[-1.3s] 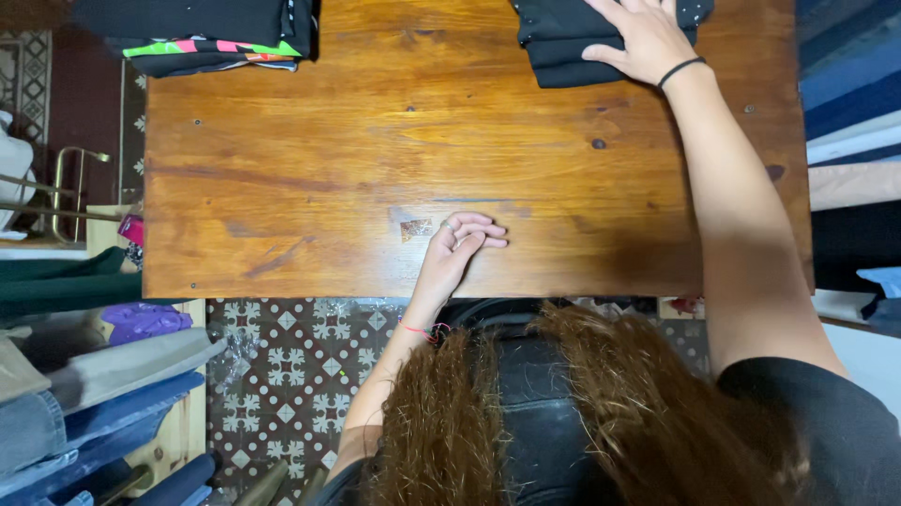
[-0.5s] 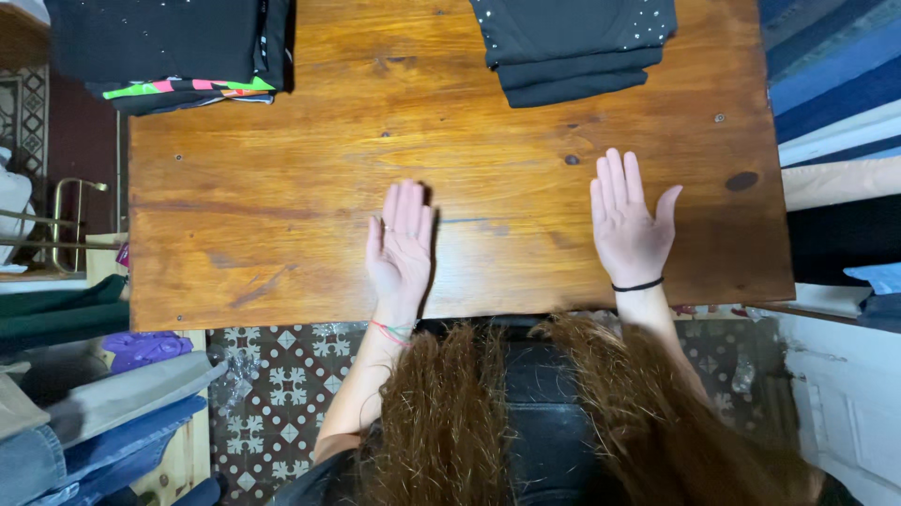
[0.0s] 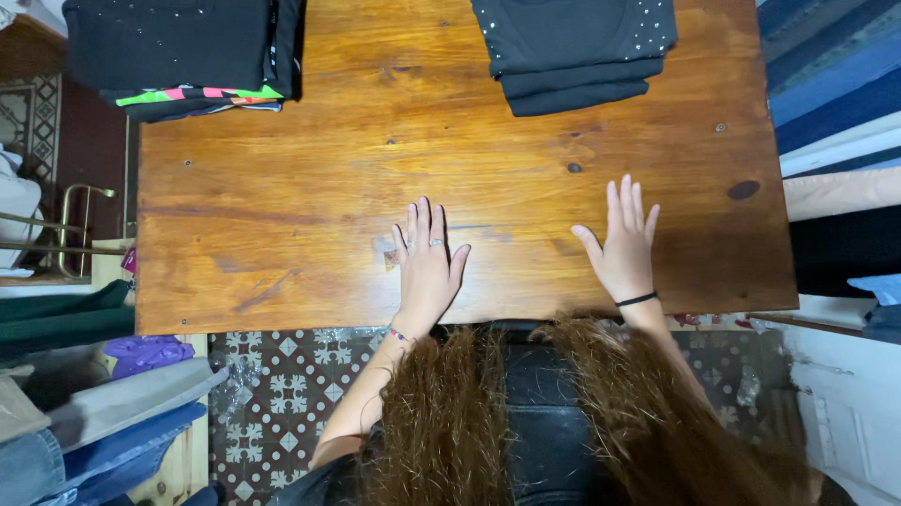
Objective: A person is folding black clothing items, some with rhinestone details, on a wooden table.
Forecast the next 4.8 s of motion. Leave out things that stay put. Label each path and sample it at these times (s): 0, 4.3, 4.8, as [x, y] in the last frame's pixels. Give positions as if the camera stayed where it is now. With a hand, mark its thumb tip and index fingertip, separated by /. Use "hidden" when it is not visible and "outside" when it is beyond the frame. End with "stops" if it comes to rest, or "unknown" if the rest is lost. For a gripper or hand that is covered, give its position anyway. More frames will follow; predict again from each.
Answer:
plain black T-shirt: [580, 77] hidden [400, 175]

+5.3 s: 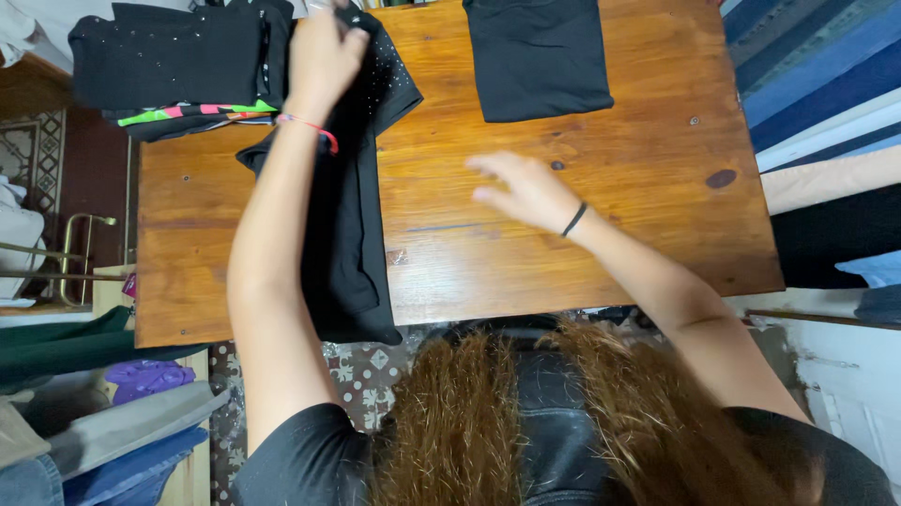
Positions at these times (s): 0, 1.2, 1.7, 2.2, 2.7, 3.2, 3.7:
plain black T-shirt: [338, 190] [339, 319] stops
black top with small stars: [539, 59] [542, 82] [421, 143] [328, 190] [319, 204] stops
left hand: [405, 50]/[390, 18] [410, 67]/[385, 59] unknown

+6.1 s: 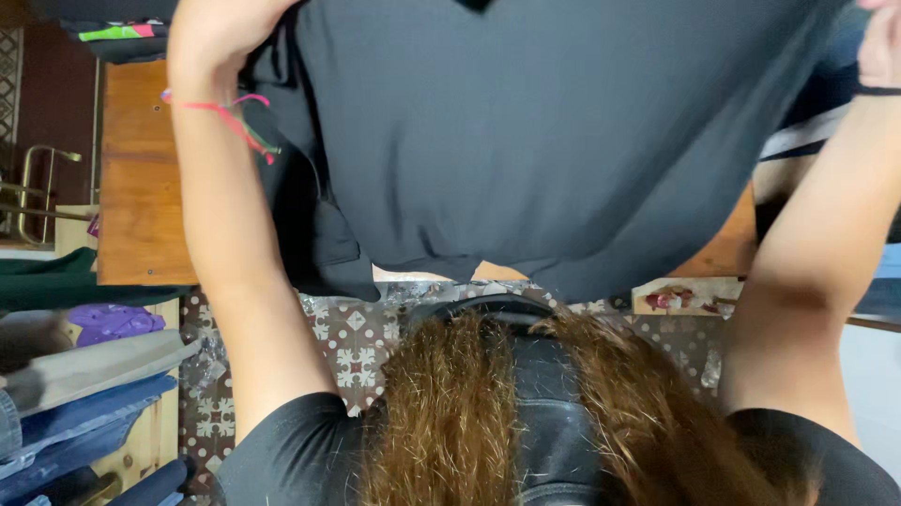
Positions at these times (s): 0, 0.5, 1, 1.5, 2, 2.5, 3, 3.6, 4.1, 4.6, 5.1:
black top with small stars: [549, 141] [514, 153] [520, 161] [518, 141] [519, 147] [528, 160] [533, 159] [475, 156] [471, 158] [472, 155] [492, 148]
right hand: [874, 26]/outside [704, 47]/[690, 33] [592, 108]/[590, 82] [550, 229]/[550, 195] [646, 218]/[617, 212] [700, 239]/[690, 230] [659, 164]/[704, 143] [549, 178]/[558, 146] [573, 180]/[595, 137] [574, 179]/[588, 135] [582, 157]/[571, 108]

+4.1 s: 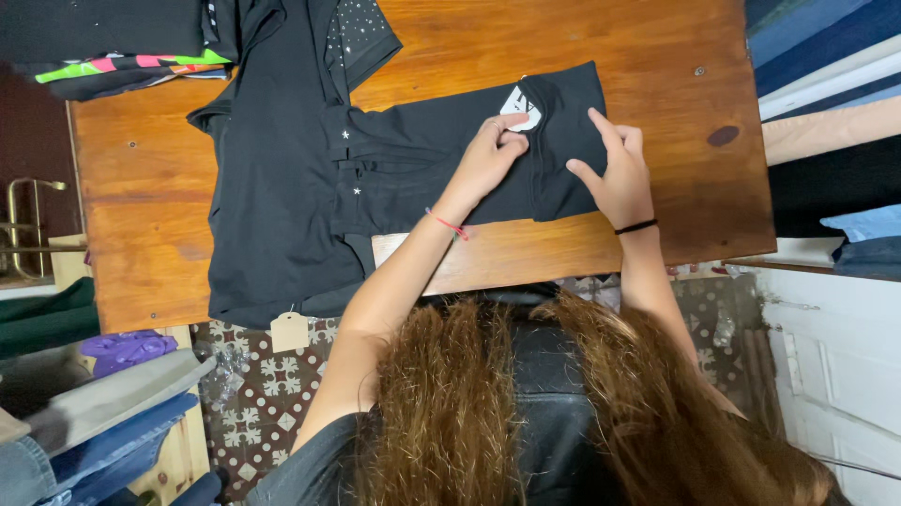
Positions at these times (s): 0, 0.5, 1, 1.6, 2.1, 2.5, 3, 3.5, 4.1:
black top with small stars: [465, 155] [465, 154] [487, 147] [490, 137] [485, 162] [508, 167] [530, 126] [521, 131] outside
left hand: [539, 144]/[538, 115] [544, 141]/[547, 129] [549, 145]/[552, 110] [513, 177]/[492, 135] [474, 169]/[477, 156] [500, 184]/[495, 150] [450, 153]/[440, 127] [502, 189]/[486, 126] [333, 140]/[318, 133]
right hand: [574, 168]/[594, 120] [575, 167]/[587, 119] [585, 149]/[570, 100] [535, 155]/[562, 101] [538, 154]/[559, 99] [536, 168]/[521, 137] [515, 172]/[488, 129] [549, 167]/[578, 110] [524, 12]/outside

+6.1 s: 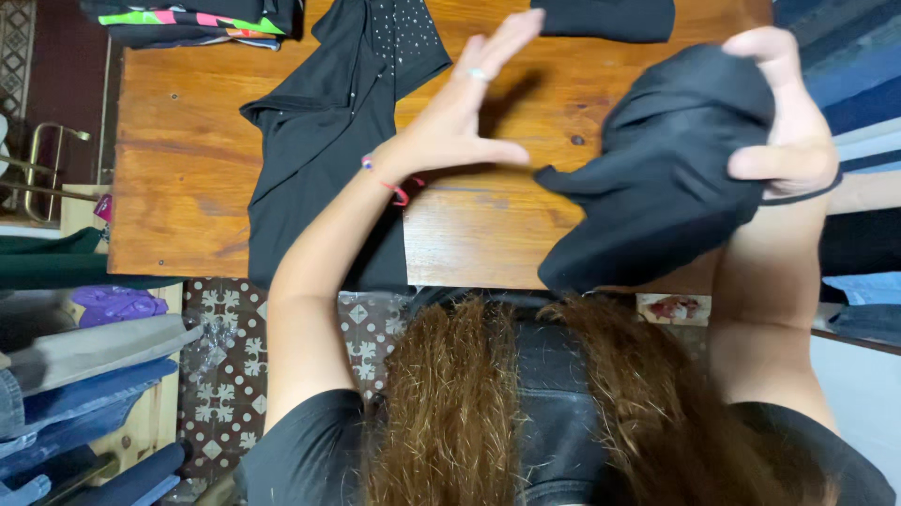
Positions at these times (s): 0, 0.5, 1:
plain black T-shirt: [662, 176] [610, 156] [559, 102]
left hand: [526, 160]/[529, 40] [449, 160]/[437, 138] [352, 139]/[377, 116]
right hand: [734, 159]/[718, 79] [761, 105]/[764, 56] [772, 189]/[766, 162]

